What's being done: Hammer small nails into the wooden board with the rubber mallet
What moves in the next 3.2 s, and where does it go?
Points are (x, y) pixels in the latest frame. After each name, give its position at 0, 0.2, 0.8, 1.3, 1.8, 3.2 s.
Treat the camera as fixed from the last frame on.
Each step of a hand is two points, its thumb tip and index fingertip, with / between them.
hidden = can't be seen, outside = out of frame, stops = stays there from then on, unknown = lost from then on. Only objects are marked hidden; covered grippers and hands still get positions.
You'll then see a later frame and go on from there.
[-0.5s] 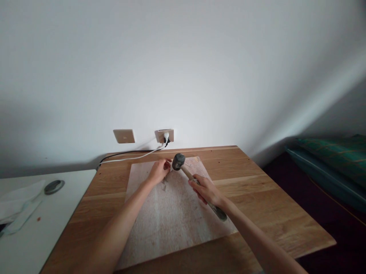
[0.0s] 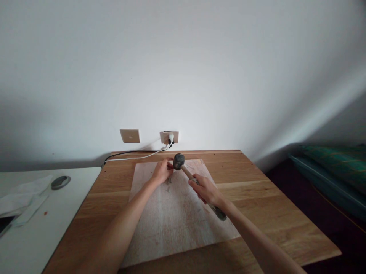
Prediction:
black rubber mallet with wooden handle: (190, 177) (190, 177) (189, 177) (194, 184) (198, 190) (198, 191)
small metal nail: hidden hidden hidden hidden (171, 182) (167, 169)
left hand: (171, 170)/(175, 161) (171, 170)/(175, 160) (170, 170)/(174, 163) (168, 174)/(170, 169) (167, 184)/(171, 183) (165, 169)/(168, 167)
right hand: (190, 181)/(193, 186) (187, 181)/(190, 187) (186, 182)/(188, 186) (193, 188)/(197, 194) (197, 195)/(201, 201) (198, 194)/(202, 201)

